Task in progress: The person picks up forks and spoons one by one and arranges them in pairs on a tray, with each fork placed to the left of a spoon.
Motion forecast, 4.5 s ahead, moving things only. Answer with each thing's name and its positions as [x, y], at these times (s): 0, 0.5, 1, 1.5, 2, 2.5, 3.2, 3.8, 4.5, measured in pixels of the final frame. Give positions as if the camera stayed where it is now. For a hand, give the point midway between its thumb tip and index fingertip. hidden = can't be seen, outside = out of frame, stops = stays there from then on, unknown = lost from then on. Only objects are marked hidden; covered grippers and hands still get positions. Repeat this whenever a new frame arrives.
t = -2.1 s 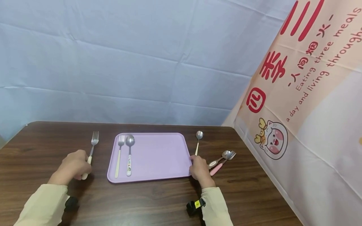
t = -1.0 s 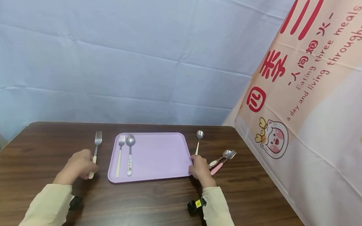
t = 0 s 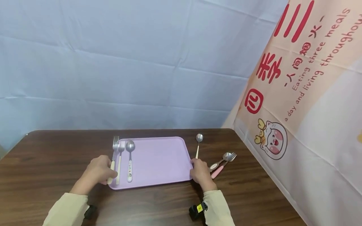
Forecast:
fork with pale yellow handle: [113, 161] [122, 160] [130, 159] [137, 162] [141, 162] [142, 161] stops
left hand: [116, 173] [125, 172] [134, 171] [140, 173] [143, 172] [145, 172] [147, 172] [148, 172] [150, 169]

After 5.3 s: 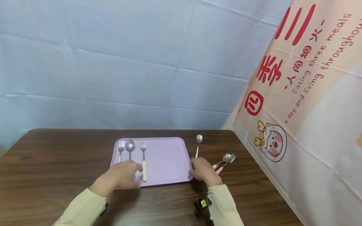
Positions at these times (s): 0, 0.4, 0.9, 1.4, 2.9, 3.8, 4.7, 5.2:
spoon with thin cream handle: [197, 150] [197, 150] [197, 150] [197, 150] [199, 152] [197, 149] [176, 153] [166, 156]
left hand: [143, 179] [134, 176] [119, 176] [114, 178] stops
right hand: [195, 169] [197, 162] [199, 158] [201, 158] [202, 158] [201, 155] [181, 159] [173, 163]

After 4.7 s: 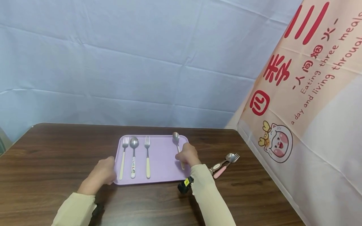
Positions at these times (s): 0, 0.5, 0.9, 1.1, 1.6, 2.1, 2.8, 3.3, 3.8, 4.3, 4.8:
spoon with thin cream handle: [179, 150] [170, 153] [163, 155] [162, 155] [158, 155] stops
right hand: [185, 157] [176, 160] [170, 162] [169, 162] [163, 163] [161, 162] [162, 161] [164, 162] [168, 161] [181, 160] [192, 159]

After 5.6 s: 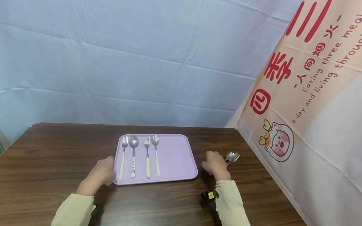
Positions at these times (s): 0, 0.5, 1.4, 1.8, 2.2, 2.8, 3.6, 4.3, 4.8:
fork with pink handle: [230, 163] [229, 163] [229, 165] [232, 164] [232, 164] [232, 164] [232, 162] [211, 155] [198, 154]
right hand: [209, 160] [219, 162] [227, 166] [232, 169] [231, 171] [232, 172] [233, 169] [214, 166] [202, 164]

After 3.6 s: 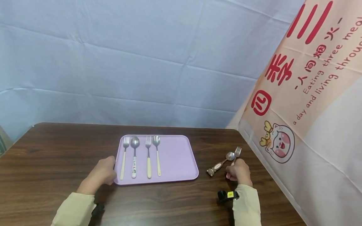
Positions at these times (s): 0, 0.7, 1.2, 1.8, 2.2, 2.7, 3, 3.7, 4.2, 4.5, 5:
fork with pink handle: [233, 163] [212, 156] [199, 154] [185, 156] [178, 156] [171, 156] stops
right hand: [234, 170] [215, 166] [203, 165] [190, 165] [183, 165] [177, 165] [176, 166] [176, 168] [178, 168] [178, 168] [190, 162]

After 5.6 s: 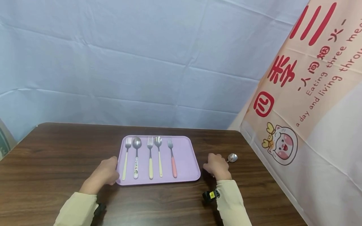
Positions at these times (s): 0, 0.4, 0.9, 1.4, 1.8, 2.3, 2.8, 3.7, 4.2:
spoon with brown bear-shaped handle: [228, 161] [224, 164] [223, 164] [222, 164] [221, 163] [220, 158] [213, 156] [195, 154] [189, 155]
right hand: [212, 163] [219, 164] [222, 165] [222, 166] [222, 166] [221, 163] [216, 161] [198, 161] [193, 162]

